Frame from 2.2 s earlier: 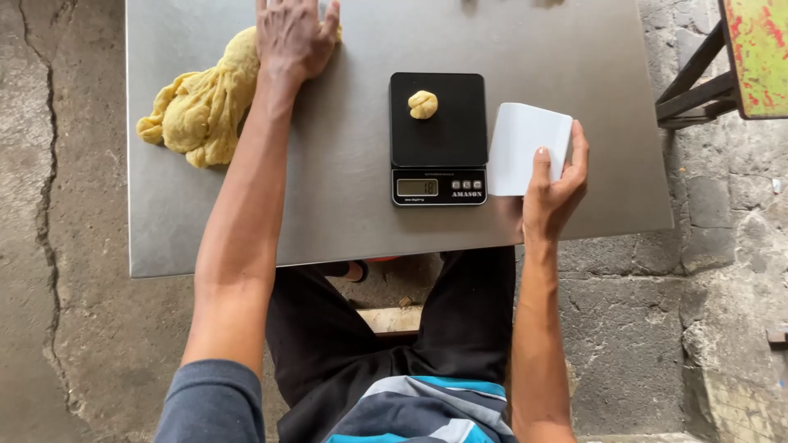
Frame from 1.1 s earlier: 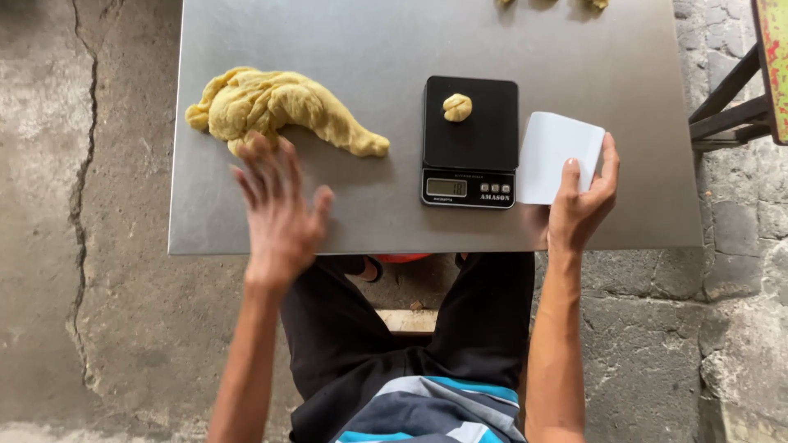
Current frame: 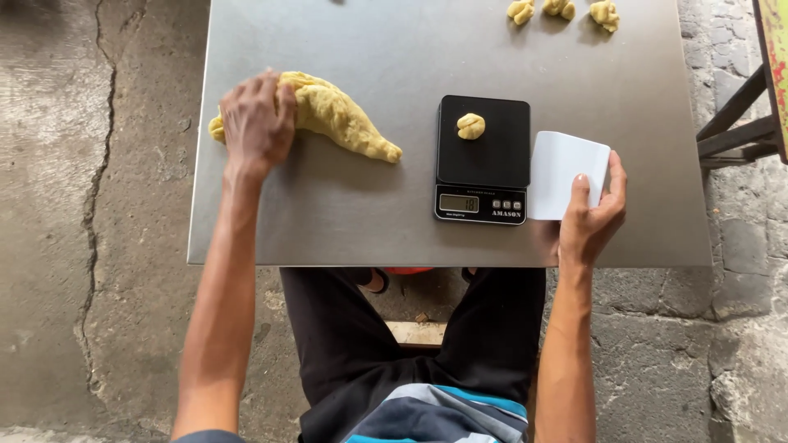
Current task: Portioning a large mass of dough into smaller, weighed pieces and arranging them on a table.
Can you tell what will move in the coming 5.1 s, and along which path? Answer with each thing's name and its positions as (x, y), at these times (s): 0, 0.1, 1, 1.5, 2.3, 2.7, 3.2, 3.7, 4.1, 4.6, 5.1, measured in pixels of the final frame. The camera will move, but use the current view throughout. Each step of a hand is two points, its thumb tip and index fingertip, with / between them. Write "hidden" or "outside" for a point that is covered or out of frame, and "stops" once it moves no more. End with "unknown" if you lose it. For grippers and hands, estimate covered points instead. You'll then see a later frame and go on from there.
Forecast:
large yellow dough mass: (308, 108) (307, 111) (310, 127) stops
small dough piece: hidden hidden hidden hidden (261, 244) (362, 206) (367, 204) (367, 206) (383, 207) (476, 141) (480, 142)
left hand: (287, 84)/(279, 75) (294, 119)/(275, 99) (229, 177)/(238, 150) (238, 191)/(241, 189) (265, 261)/(258, 241) (380, 221)/(369, 187) (371, 203)/(380, 188) (374, 212)/(380, 185) (382, 209)/(388, 197) (462, 171)/(478, 144) (355, 115)/(371, 106)

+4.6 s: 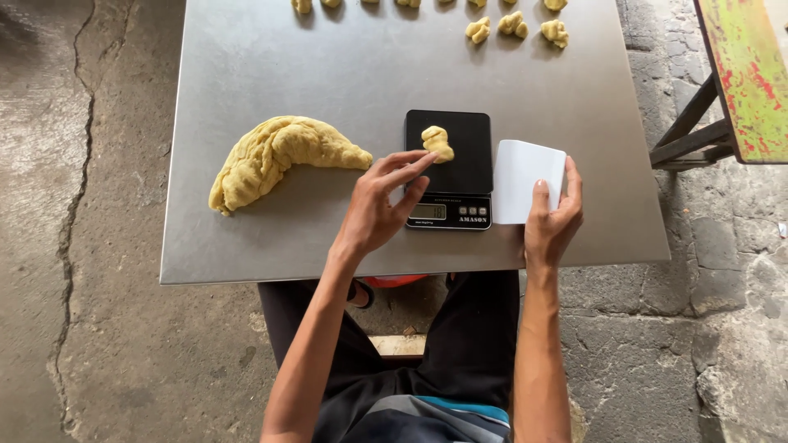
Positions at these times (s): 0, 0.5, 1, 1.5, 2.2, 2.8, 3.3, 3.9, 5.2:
white plastic dough scraper: (528, 182) (527, 181) (527, 182) (527, 182) (528, 182) (549, 177) (398, 225) (371, 202) (535, 151)
small dough piece: (442, 153) (446, 154) (446, 154) (446, 154) (437, 165) (372, 203) (372, 206) hidden hidden
left hand: (426, 181)/(439, 155) (324, 133)/(339, 123) (323, 132)/(340, 125) (374, 143)/(385, 130) (432, 163)/(434, 158) (374, 210)/(373, 187) (369, 212)/(375, 207) (365, 210)/(372, 207) (412, 184)/(404, 173)
right hand: (546, 182)/(566, 159) (544, 181)/(567, 157) (545, 179)/(568, 157) (545, 178)/(566, 157) (541, 181)/(567, 157) (567, 188)/(606, 169) (411, 223)/(418, 176) (383, 217)/(371, 177) (549, 154)/(580, 133)

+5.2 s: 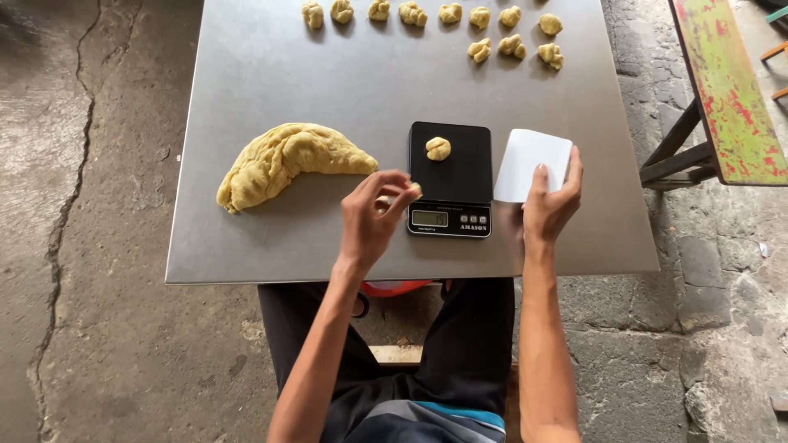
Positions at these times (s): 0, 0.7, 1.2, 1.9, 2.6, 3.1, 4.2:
white plastic dough scraper: (532, 165) (529, 168) (528, 167) (527, 167) (517, 167) (494, 168) (494, 168)
small dough ball: (437, 149) (437, 149) (437, 149) (436, 150) (435, 151) (459, 185) hidden
tiny dough bit: (415, 188) (462, 161) (462, 161) (462, 161) hidden hidden hidden
left hand: (416, 191)/(409, 181) (361, 155)/(372, 147) (367, 162)/(377, 156) (469, 164)/(451, 131) (429, 142)/(431, 133) (464, 191)/(457, 164) (354, 206)/(363, 187)
right hand: (544, 168)/(573, 149) (543, 169)/(569, 150) (541, 168)/(566, 149) (537, 167)/(563, 147) (544, 164)/(552, 152) (462, 191)/(460, 170) (479, 39)/(476, 34)

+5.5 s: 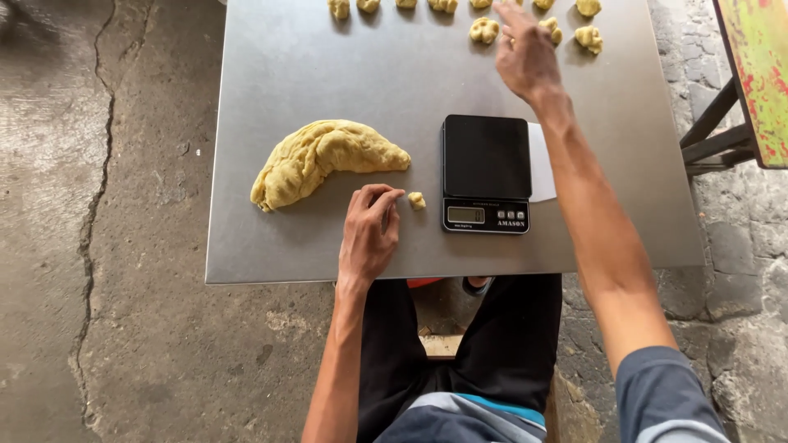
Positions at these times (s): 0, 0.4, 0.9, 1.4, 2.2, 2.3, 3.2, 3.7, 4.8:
large yellow dough mass: (320, 150) (320, 150) (320, 150) (320, 150) (319, 154) (318, 151) (321, 156) (308, 158) (305, 160)
white plastic dough scraper: (539, 164) (539, 164) (551, 163) (587, 158) (596, 150) (598, 149) (619, 151) (633, 166) (425, 181)
left hand: (392, 207)/(402, 190) (390, 208)/(404, 195) (424, 225)/(428, 207) (413, 211)/(416, 199) (429, 149)/(409, 110) (438, 132)/(413, 94) (439, 201)/(420, 160) (390, 203)/(400, 159) (391, 175)/(390, 156)
right hand: (511, 35)/(495, 2) (551, 168)/(602, 146) (532, 175)/(583, 141) (571, 151)/(594, 143) (579, 151)/(601, 147) (581, 150)/(602, 147) (594, 151)/(620, 145) (606, 159)/(641, 146) (417, 198)/(420, 135)

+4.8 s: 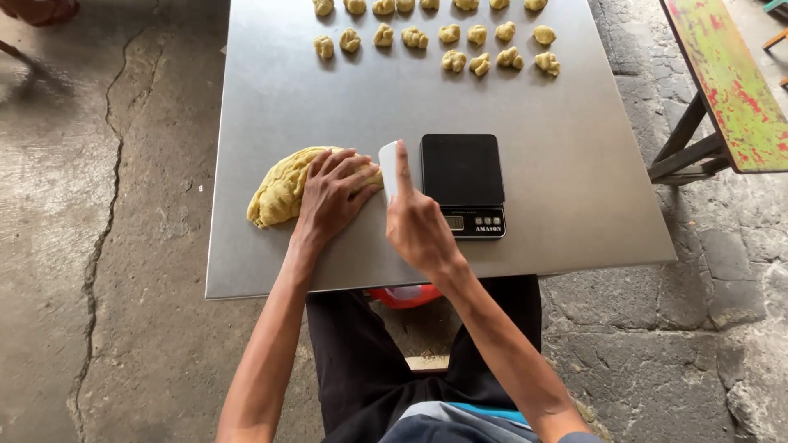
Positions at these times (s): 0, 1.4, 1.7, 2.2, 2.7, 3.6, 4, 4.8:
large yellow dough mass: (299, 178) (315, 179) stops
white plastic dough scraper: (392, 170) (574, 115) (573, 132) (567, 134) (565, 133) stops
small dough lump: hidden (394, 162) (394, 162) (412, 155) (459, 153) stops
left hand: (378, 188)/(376, 171) (383, 186)/(378, 157) (407, 185)/(394, 149) (416, 162)/(418, 142) (457, 158)/(460, 133) (343, 123)/(346, 109) (349, 120)/(355, 109) (454, 158)/(465, 147)
right hand: (399, 202)/(397, 146) (575, 124)/(631, 95) (574, 141)/(622, 120) (568, 139)/(612, 119) (563, 139)/(607, 118) stops

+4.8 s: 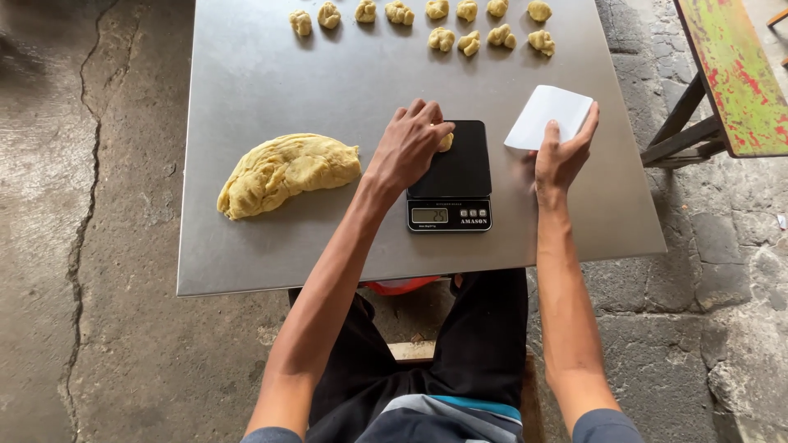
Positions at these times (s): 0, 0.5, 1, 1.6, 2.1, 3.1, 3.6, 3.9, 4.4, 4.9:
white plastic dough scraper: (548, 118) (546, 119) (546, 121) (544, 121) (547, 122) (550, 131) (389, 233) (372, 208) (401, 155) (551, 133)
small dough lump: (443, 140) (422, 168) (396, 224) (384, 247) (376, 225) (381, 234) (379, 237) (374, 235) (371, 240) (365, 250)
left hand: (437, 144)/(449, 132) (421, 174)/(426, 150) (399, 234)/(401, 216) (383, 259)/(392, 239) (382, 231)/(376, 209) (377, 255)/(378, 228) (381, 246)/(378, 228) (376, 244)/(377, 231) (372, 248)/(374, 237) (376, 259)/(365, 242)
right hand: (554, 122)/(594, 102) (549, 125)/(589, 102) (551, 126)/(590, 104) (549, 126)/(589, 104) (553, 127)/(594, 105) (552, 149)/(607, 117) (405, 256)/(395, 211) (387, 236)/(373, 192) (409, 158)/(423, 104) (547, 141)/(597, 121)

